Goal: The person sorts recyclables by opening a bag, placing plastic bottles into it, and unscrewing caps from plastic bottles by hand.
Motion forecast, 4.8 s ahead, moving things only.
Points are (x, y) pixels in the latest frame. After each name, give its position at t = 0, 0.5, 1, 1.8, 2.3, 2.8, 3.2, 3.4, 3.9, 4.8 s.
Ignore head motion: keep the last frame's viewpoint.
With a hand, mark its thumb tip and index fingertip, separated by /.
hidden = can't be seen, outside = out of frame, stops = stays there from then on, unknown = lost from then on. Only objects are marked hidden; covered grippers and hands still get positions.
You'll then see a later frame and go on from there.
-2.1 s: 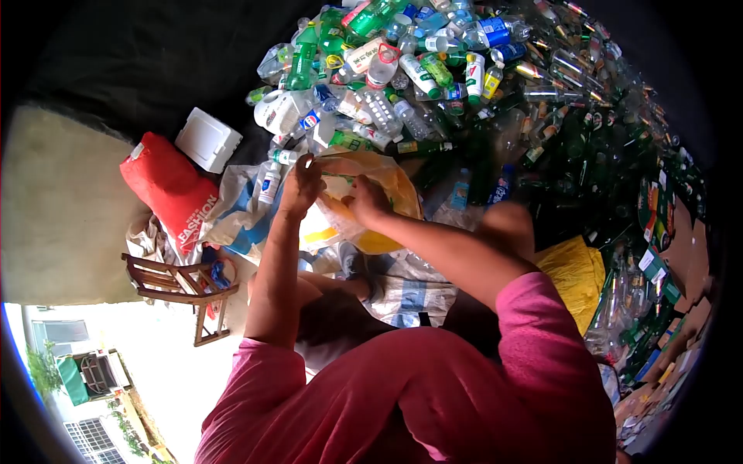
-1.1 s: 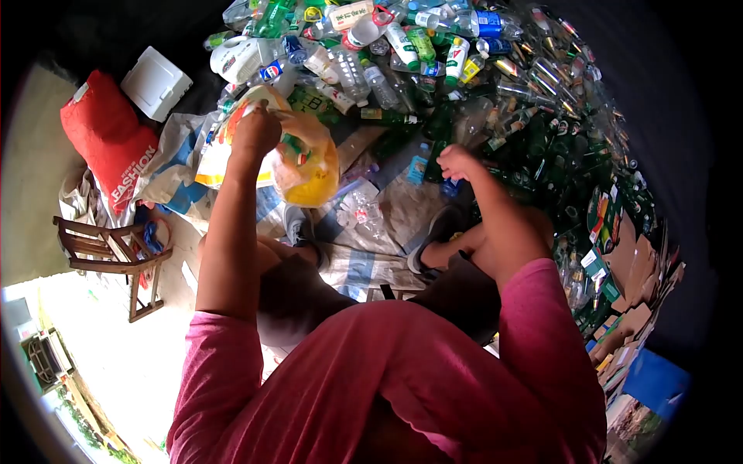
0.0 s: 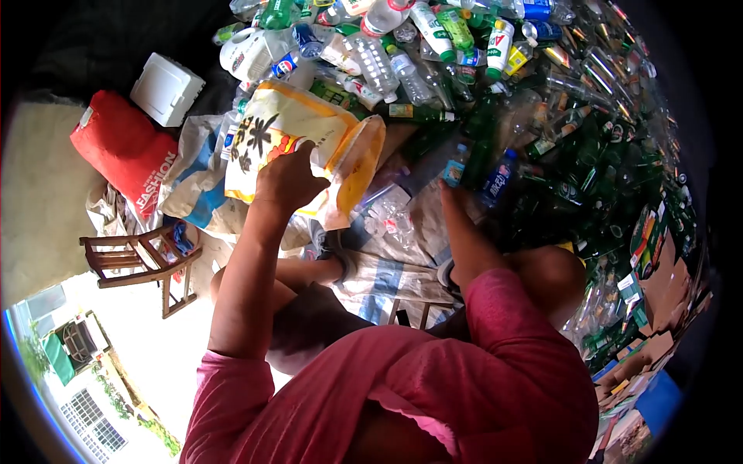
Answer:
small clear bottle with light blue label: (454, 168) (432, 141) (439, 159) (452, 227) (464, 191) (457, 228) (465, 197) (459, 214) (437, 193) (445, 207)
light blue bottle cap: (462, 148) (446, 107) (464, 130) hidden hidden hidden hidden hidden hidden (485, 152)
left hand: (323, 182)/(310, 147) (376, 166)/(368, 135) (436, 201)/(417, 148) (464, 242)/(475, 216) (460, 222)/(457, 170) (471, 238)/(495, 210) (475, 227)/(460, 171) (484, 227)/(483, 202) (453, 213)/(447, 176) (476, 215)/(475, 175)
right hand: (438, 181)/(453, 183) (429, 161)/(428, 160) (479, 140)/(474, 154) (493, 169)/(495, 163) (486, 150)/(490, 165) (504, 154)/(500, 165) (493, 146)/(491, 156) (502, 136)/(493, 150) (504, 145)/(513, 156) (490, 132)/(481, 156)

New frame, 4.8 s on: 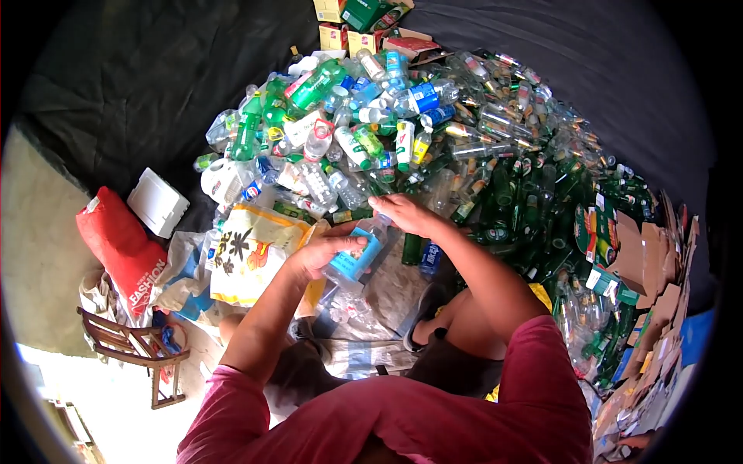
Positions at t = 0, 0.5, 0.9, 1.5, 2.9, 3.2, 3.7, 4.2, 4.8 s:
yellow and white printed rice bag: (265, 258) (265, 258) (265, 258) (265, 258) (266, 257) (282, 258) (288, 271) (297, 272) (288, 256)
small clear bottle with light blue label: (358, 253) (361, 248) (350, 248) (351, 251) (383, 232) (361, 229) (292, 253) (282, 255) hidden
left hand: (365, 242)/(372, 227) (369, 262)/(365, 218) (361, 244)/(357, 215) (360, 245)/(364, 217) (296, 266)/(278, 253) (254, 229)/(249, 221) (240, 230)/(233, 211) (258, 249)/(258, 222) (236, 230)/(236, 229)
right hand: (372, 198)/(378, 218) (368, 212)/(384, 227) (376, 206)/(364, 207) (371, 202)/(372, 211) (392, 215)/(406, 219) (372, 214)/(383, 212) (303, 251)/(311, 244) (293, 245)/(288, 238) (427, 197)/(430, 195)

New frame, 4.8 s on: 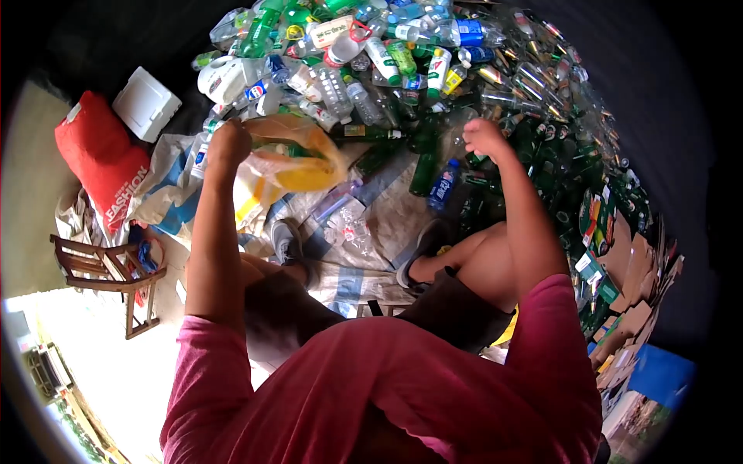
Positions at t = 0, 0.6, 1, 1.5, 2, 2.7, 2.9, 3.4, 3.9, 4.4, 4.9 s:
yellow and white printed rice bag: (284, 166) (297, 175) (296, 179) (290, 173) stops
bottle with dark blue label: (443, 187) (443, 187) (439, 182) (407, 100) (415, 123) (423, 135) (426, 141) (427, 127) (442, 132) (447, 128) (443, 123)
dark blue bottle cap: (453, 165) (449, 162) (447, 161) (419, 59) (450, 107) (454, 114) (458, 115) hidden hidden hidden (463, 110)
left hand: (239, 128)/(239, 127) (274, 130)/(270, 123) (305, 153)/(297, 129) (396, 154)/(375, 109) (388, 153)/(375, 124) (394, 165)/(381, 132) (408, 183)/(401, 154) (392, 151)/(384, 103) (386, 106)/(389, 122) (406, 115)/(385, 95) (402, 123)/(385, 111)
right hand: (463, 130)/(464, 129) (448, 158)/(451, 159) (430, 180)/(441, 176) (416, 126)/(400, 99) (461, 103)/(457, 115) (458, 90)/(450, 99) (459, 91)/(453, 99) (459, 99)/(450, 114) (471, 91)/(464, 113) stops

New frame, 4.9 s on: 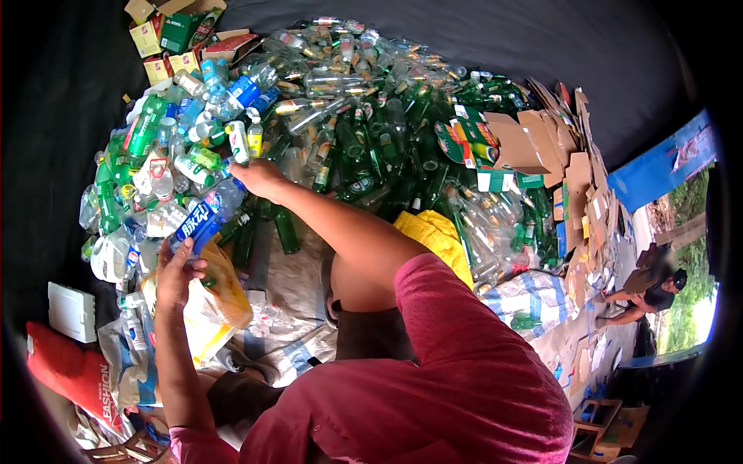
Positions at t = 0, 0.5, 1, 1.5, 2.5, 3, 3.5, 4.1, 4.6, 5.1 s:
bottle with dark blue label: (207, 217) (204, 231) (191, 216) (189, 218) (183, 231) (184, 229) (189, 216) (239, 193) (225, 238) (179, 296)
dark blue bottle cap: (238, 180) (257, 168) (235, 178) (224, 180) (226, 199) (217, 183) (236, 183) (237, 200) (238, 213) (184, 277)
left hand: (187, 239)/(184, 232) (200, 243)/(175, 231) (155, 228)/(165, 236) (154, 232)/(169, 236) (167, 255)/(151, 233) (144, 238)/(175, 248) (155, 247)/(145, 235) (209, 278)/(196, 269) (199, 280)/(182, 281) (143, 298)/(139, 294)
right hand: (231, 166)/(243, 174) (251, 163)/(268, 171) (231, 171)/(227, 174) (218, 172)/(217, 173) (216, 185)/(234, 213) (210, 171)/(208, 174) (222, 168)/(227, 179) (248, 153)/(262, 157) (222, 212)/(238, 210) (179, 288)/(191, 276)

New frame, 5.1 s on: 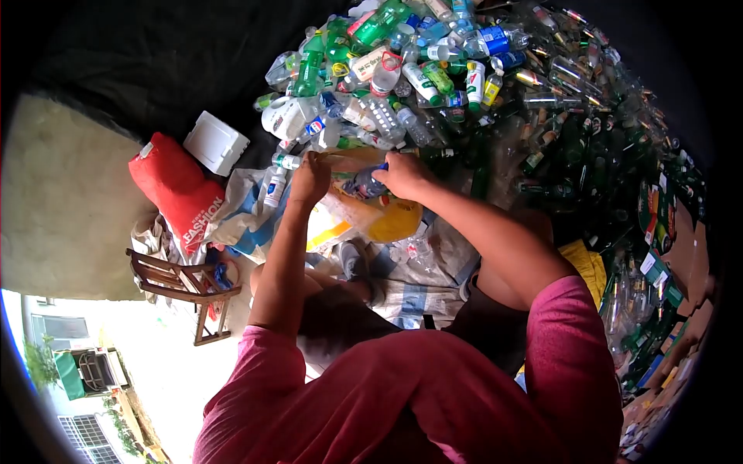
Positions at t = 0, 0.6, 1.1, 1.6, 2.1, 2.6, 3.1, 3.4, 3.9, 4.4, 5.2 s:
yellow and white printed rice bag: (360, 206) (359, 199) (364, 192) (326, 192) (318, 192) (319, 209) (325, 206) (339, 201) (336, 213) stops
bottle with dark blue label: (367, 183) (340, 170) (335, 170) hidden hidden hidden hidden hidden hidden hidden hidden
clear purple-tinted bottle: hidden hidden hidden (389, 221) (389, 221) (386, 209) (391, 199) (406, 191) (396, 203) (416, 186) (441, 182)
dark blue bottle cap: (384, 169) (350, 169) hidden hidden hidden hidden hidden hidden hidden hidden hidden
left hand: (322, 164)/(318, 159) (311, 151)/(313, 139) (311, 146)/(313, 141) (278, 157)/(277, 161) (250, 157)/(255, 156) (261, 163)/(262, 160) (293, 181)/(288, 155) (306, 179)/(306, 148) (358, 192)/(359, 179) (418, 216)/(423, 171) (444, 204)/(447, 189)
right hand: (374, 176)/(390, 172) (343, 179)/(356, 158) (353, 179)/(349, 172) (439, 147)/(443, 144) (449, 194)/(451, 190) (407, 210)/(399, 201) (408, 219)/(410, 207) (423, 206)/(436, 199) (432, 215)/(444, 196) (421, 198)/(435, 184) (463, 124)/(468, 134)

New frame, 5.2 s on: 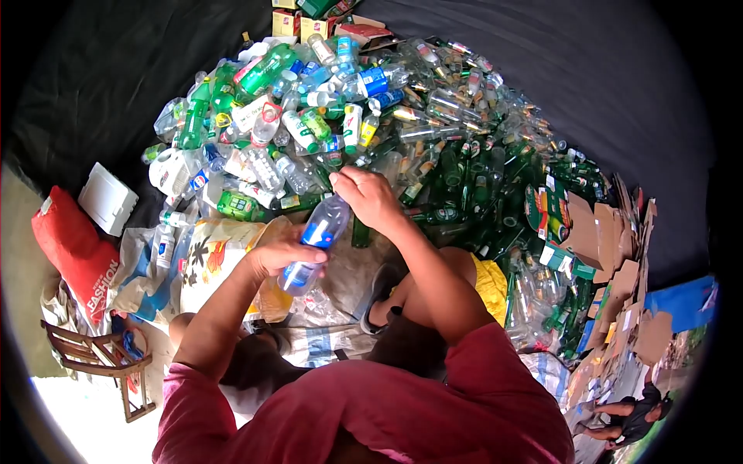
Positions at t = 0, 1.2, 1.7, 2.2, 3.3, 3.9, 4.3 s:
clear purple-tinted bottle: (316, 244) (290, 206) (289, 215) (289, 215) (278, 229) (288, 232) (272, 251)
white bottle cap: (338, 186) (355, 166) (349, 173) (347, 162) (333, 188) (338, 199) (328, 204)
left hand: (325, 255)/(327, 239) (305, 215)/(295, 204) (305, 219)/(302, 206) (301, 216)/(299, 209) (295, 233)/(294, 220) (294, 238)/(288, 221) (299, 247)/(297, 239)
right hand: (336, 178)/(342, 185) (356, 160)/(349, 170) (349, 165)/(347, 165) (347, 171)/(345, 156) (334, 184)/(330, 185) (328, 185)/(335, 204) (323, 194)/(328, 205)

